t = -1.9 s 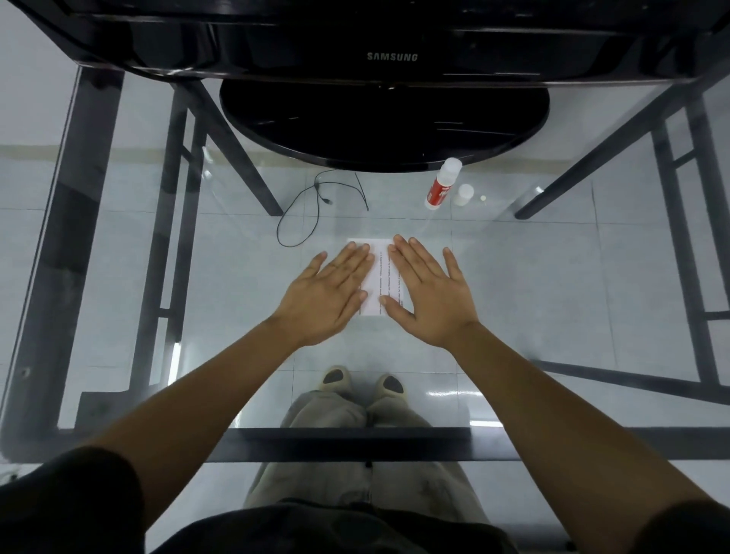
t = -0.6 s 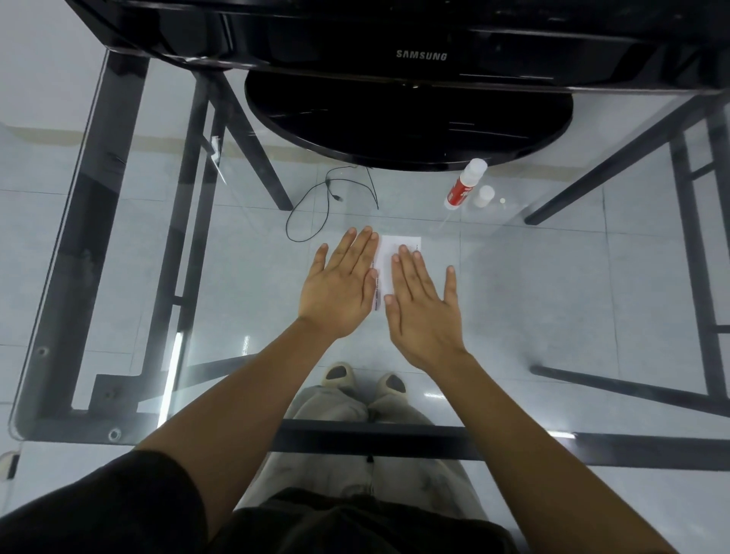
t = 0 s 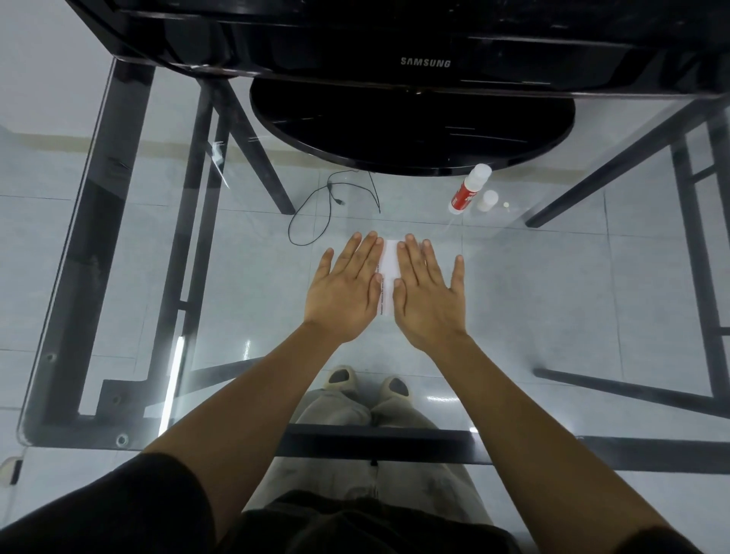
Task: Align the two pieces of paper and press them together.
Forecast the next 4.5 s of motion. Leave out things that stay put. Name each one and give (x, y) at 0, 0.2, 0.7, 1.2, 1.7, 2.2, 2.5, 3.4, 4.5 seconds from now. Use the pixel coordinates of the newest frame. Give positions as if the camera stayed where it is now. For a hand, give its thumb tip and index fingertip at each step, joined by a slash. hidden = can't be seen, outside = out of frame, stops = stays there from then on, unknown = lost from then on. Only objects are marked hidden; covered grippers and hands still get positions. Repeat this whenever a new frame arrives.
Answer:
left hand: (376, 272)/(372, 236) (376, 272)/(373, 236) (375, 273)/(372, 235) (376, 272)/(373, 236) (378, 273)/(374, 235) (378, 272)/(373, 236) (379, 273)/(375, 236) (387, 311)/(375, 239) (388, 311)/(368, 233)
right hand: (397, 277)/(409, 237) (408, 269)/(425, 231) (411, 267)/(427, 228) (409, 265)/(409, 227) (417, 278)/(414, 235) (414, 309)/(420, 239) (416, 325)/(421, 240) (409, 313)/(424, 236) (406, 312)/(430, 233)

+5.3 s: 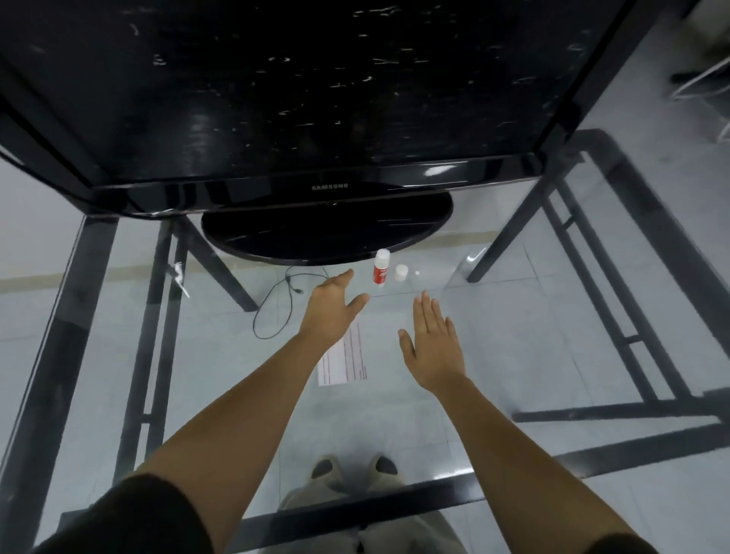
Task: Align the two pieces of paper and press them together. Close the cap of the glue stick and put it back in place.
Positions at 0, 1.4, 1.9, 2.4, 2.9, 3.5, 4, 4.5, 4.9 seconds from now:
red and white glue stick: (381, 268) (357, 286) (364, 263) (363, 247) (367, 241) (351, 248) (348, 250) (352, 249) (345, 244)
left hand: (365, 293)/(347, 267) (346, 290)/(327, 296) (331, 271)/(338, 280) (330, 254)/(348, 275) (351, 261)/(346, 253) (328, 254)/(339, 284) (331, 256)/(333, 287) (353, 269)/(341, 248) (347, 264)/(331, 243)
right hand: (402, 328)/(419, 296) (357, 267)/(351, 278) (373, 247)/(361, 249) (378, 232)/(364, 227) (384, 224)/(370, 221) (365, 228)/(352, 220) (360, 228)/(347, 223) (371, 225)/(364, 223) (393, 282)/(393, 262)

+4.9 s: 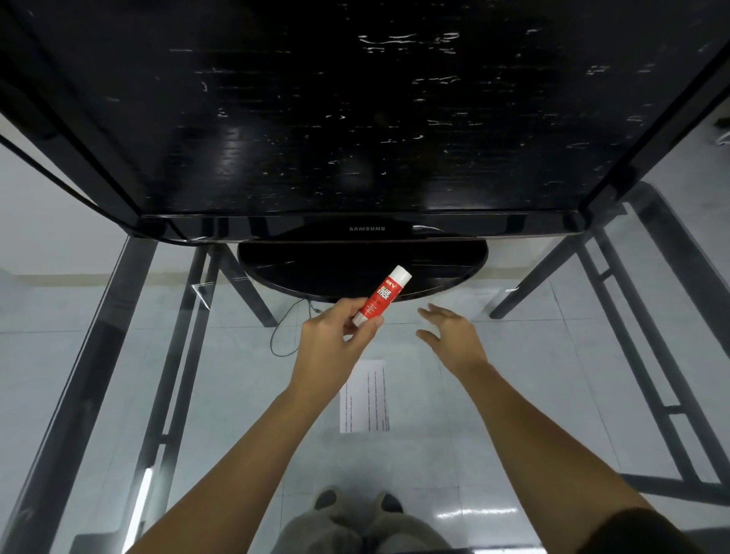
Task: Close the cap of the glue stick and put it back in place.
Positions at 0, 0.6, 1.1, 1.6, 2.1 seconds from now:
red and white glue stick: (382, 297) (379, 308) (379, 312) (405, 327) (406, 341)
white glue stick cap: hidden (410, 278) (407, 289) (415, 314) (412, 329)
left hand: (384, 320)/(369, 295) (379, 331)/(367, 307) (379, 331)/(369, 306) (340, 346)/(320, 316) (324, 361)/(307, 332)
right hand: (422, 329)/(424, 308) (410, 284)/(404, 267) (404, 298)/(410, 267) (403, 326)/(404, 318) (401, 344)/(404, 324)

